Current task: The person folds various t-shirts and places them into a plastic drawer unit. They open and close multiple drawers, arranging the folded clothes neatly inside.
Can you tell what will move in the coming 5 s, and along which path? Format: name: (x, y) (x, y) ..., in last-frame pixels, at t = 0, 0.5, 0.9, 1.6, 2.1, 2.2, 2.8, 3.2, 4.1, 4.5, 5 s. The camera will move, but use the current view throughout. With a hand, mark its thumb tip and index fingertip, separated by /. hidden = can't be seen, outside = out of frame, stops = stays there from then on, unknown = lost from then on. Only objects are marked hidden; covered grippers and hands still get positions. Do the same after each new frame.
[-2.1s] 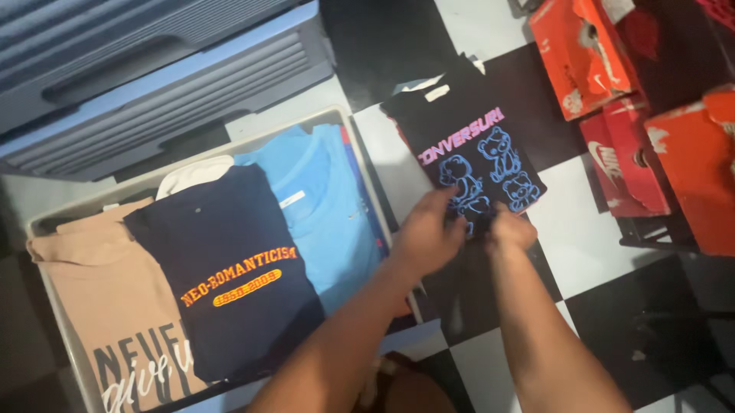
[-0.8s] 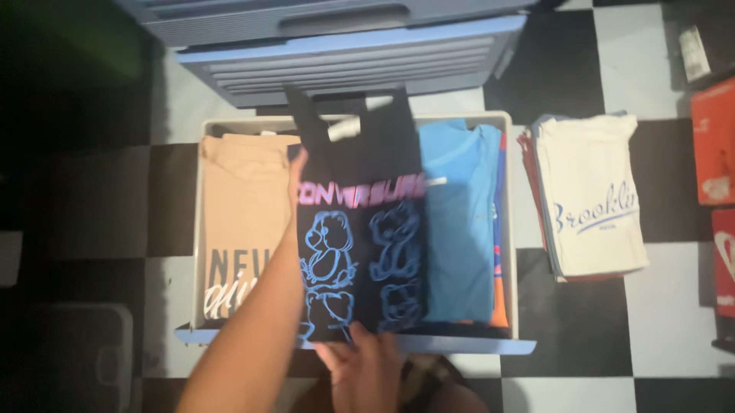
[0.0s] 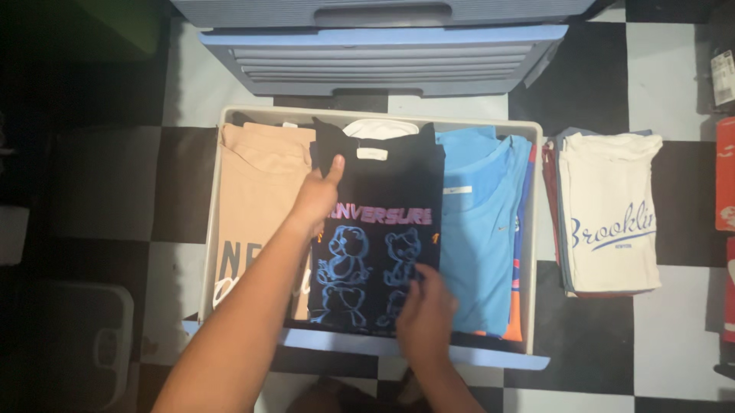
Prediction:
white Brooklyn t-shirt: (609, 212) (609, 212) (609, 212) (618, 211) (656, 218) (685, 241) (311, 281) (232, 252) (254, 230) (251, 225) (239, 226)
left hand: (341, 157)/(346, 167) (390, 196)/(379, 154) (429, 247)/(412, 180) (611, 282)/(605, 245) (580, 255)/(569, 267) (560, 230)/(587, 253) (243, 208)/(304, 177) (184, 219)/(220, 207) (323, 268)/(253, 219) (320, 279)/(251, 219) (362, 241)/(340, 188)
right hand: (414, 284)/(419, 265) (386, 220)/(402, 179) (479, 235)/(503, 209) (587, 268)/(587, 281) (659, 256)/(658, 240) (686, 270)/(688, 245) (310, 382)/(330, 327) (243, 358)/(253, 358) (229, 188)/(220, 140) (245, 177)/(227, 142) (393, 153)/(375, 148)

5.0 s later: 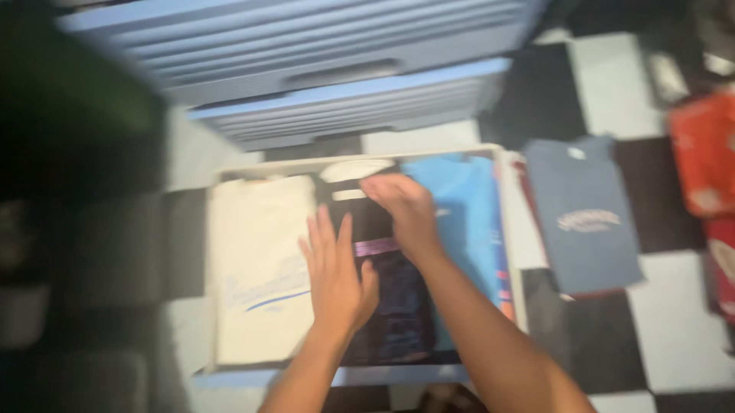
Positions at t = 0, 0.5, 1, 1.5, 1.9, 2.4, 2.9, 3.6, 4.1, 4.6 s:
gray-blue Seunkee t-shirt: (583, 215) (564, 217) (610, 216) (514, 233) (267, 261) (247, 270) (249, 258) (264, 267) stops
dark red shirt: (591, 203) (591, 203) (591, 203) (591, 203) (591, 203) (591, 203) (591, 203) (591, 203) (591, 203) (580, 241)
left hand: (370, 262)/(347, 217) (581, 310)/(583, 269) (588, 293)/(567, 278) (420, 161)/(445, 159) (218, 233)/(251, 218) (237, 222)/(207, 203) (272, 212)/(226, 189) (316, 299)/(278, 242) (320, 257)/(286, 213) (523, 262)/(524, 220)
right hand: (385, 184)/(372, 184) (582, 274)/(603, 297) (628, 255)/(637, 273) (523, 331)/(525, 294) (287, 363)/(297, 330) (246, 223)/(251, 203) (265, 213)/(266, 173) (326, 220)/(333, 179) (352, 228)/(367, 183) (600, 294)/(599, 300)

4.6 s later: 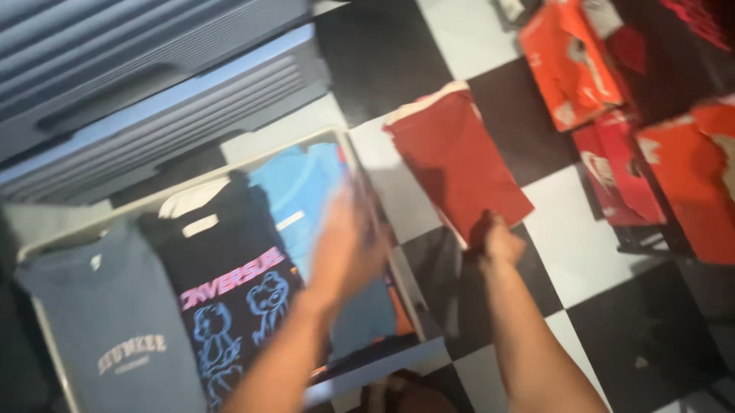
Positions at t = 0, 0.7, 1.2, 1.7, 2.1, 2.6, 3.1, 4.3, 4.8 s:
dark red shirt: (462, 170) (459, 167) (393, 209) (322, 269) (315, 257) (321, 253) (326, 243) stops
cream and pink folded tops: hidden hidden (449, 169) (449, 169) (449, 169) (449, 169) (453, 162) (399, 207) (319, 262)
left hand: (376, 230)/(364, 186) (451, 242)/(444, 243) (294, 144)/(337, 120) (273, 225)/(278, 208) (269, 210)/(255, 188) (350, 225)/(335, 174) (419, 227)/(413, 194) (304, 158)/(341, 127) (270, 215)/(270, 215)
right hand: (494, 213)/(497, 218) (490, 207)/(493, 213) (404, 307)/(410, 264) (359, 353)/(356, 342) (355, 348)/(361, 360) (300, 317)/(316, 262) (494, 228)/(483, 237) (422, 328)/(444, 276) (363, 336)/(368, 323)

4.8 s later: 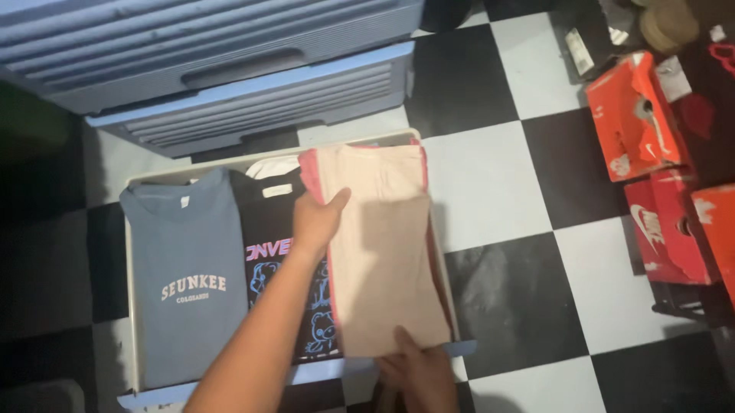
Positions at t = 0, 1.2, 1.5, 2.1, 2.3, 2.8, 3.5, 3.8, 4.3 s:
black t-shirt with blue bear print: (279, 262) (279, 262) (279, 262) (279, 262) (279, 262) (279, 262) (301, 306) (295, 302) (291, 302)
gray-blue Seunkee t-shirt: (189, 279) (189, 279) (189, 279) (189, 279) (189, 279) (189, 279) (212, 328) (202, 332) (198, 328)
cream and pink folded tops: (379, 250) (347, 226) (327, 232) (268, 275) (268, 275) (268, 275) (319, 297) (309, 277) (305, 267)
plastic drawer with blue front: (293, 270) (293, 270) (293, 270) (293, 270) (293, 270) (300, 290) (315, 303) (313, 302) (309, 305)
left hand: (345, 197)/(339, 198) (374, 205)/(352, 165) (361, 206)/(341, 164) (249, 210)/(233, 177) (253, 212)/(226, 175) (180, 245)/(132, 232) (176, 267)/(166, 266) (174, 268)/(157, 288) (158, 275)/(157, 284)
right hand: (401, 331)/(403, 322) (373, 183)/(394, 143) (367, 185)/(388, 145) (343, 183)/(375, 135) (300, 202)/(294, 162) (377, 187)/(406, 144) (406, 206)/(455, 200) (403, 196)/(454, 190) (391, 196)/(443, 194)

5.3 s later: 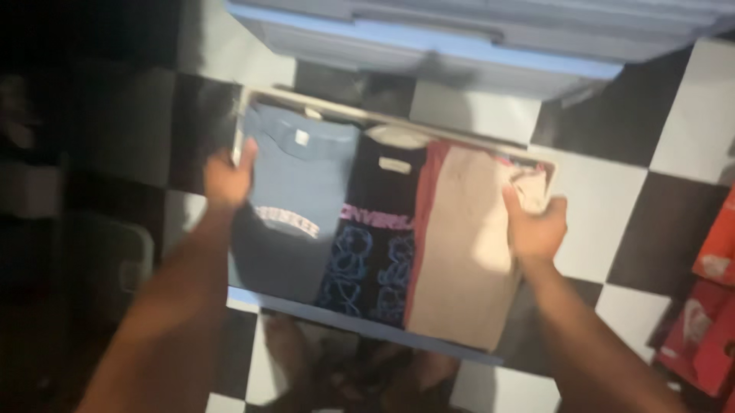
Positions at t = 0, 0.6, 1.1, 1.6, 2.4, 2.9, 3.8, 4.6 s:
black t-shirt with blue bear print: (377, 233) (387, 231) (370, 256) (359, 296) (387, 251) (385, 224) (392, 220) (398, 194)
gray-blue Seunkee t-shirt: (289, 209) (291, 223) (233, 257) (127, 312) (116, 233) (123, 208) (147, 200) (156, 161)
cream and pink folded tops: (471, 244) (485, 241) (495, 288) (590, 410) (675, 367) (674, 309) (633, 249) (643, 251)
plastic drawer with blue front: (379, 229) (388, 230) (373, 248) (362, 288) (380, 251) (379, 230) (376, 225) (384, 204)
left hand: (259, 146)/(248, 159) (259, 179)/(252, 199) (182, 177)/(207, 198) (73, 178)/(130, 214) (38, 83)/(101, 128) (33, 65)/(106, 119) (2, 41)/(87, 102) outside/(80, 58)
right hand: (512, 194)/(546, 209) (525, 204)/(534, 215) (541, 215)/(598, 182) (656, 275)/outside outside outside outside outside

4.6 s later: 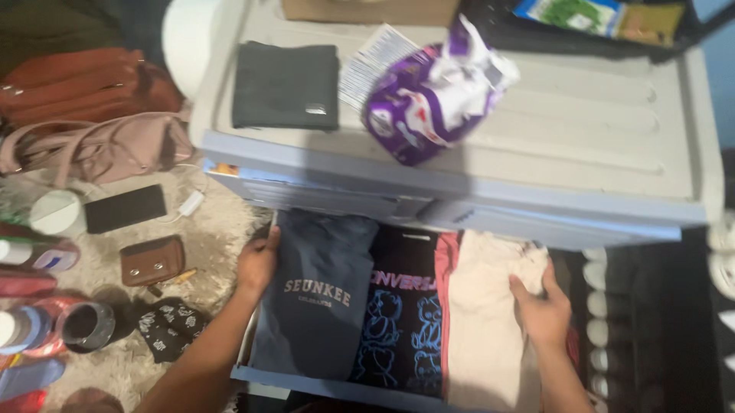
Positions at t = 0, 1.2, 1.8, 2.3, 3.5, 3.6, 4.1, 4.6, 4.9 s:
left hand: (275, 230)/(270, 247) (354, 259)/(340, 232) (328, 252)/(314, 217) (332, 256)/(313, 212) (415, 275)/(408, 231) (426, 279)/(422, 241) (489, 291)/(490, 241) (492, 296)/(481, 232) (490, 304)/(485, 248)
right hand: (509, 279)/(545, 261) (424, 279)/(451, 264) (352, 273)/(358, 233) (352, 267)/(359, 219) (424, 275)/(430, 244) (458, 279)/(456, 261) (519, 277)/(539, 246) (507, 271)/(538, 233) (512, 277)/(539, 247)

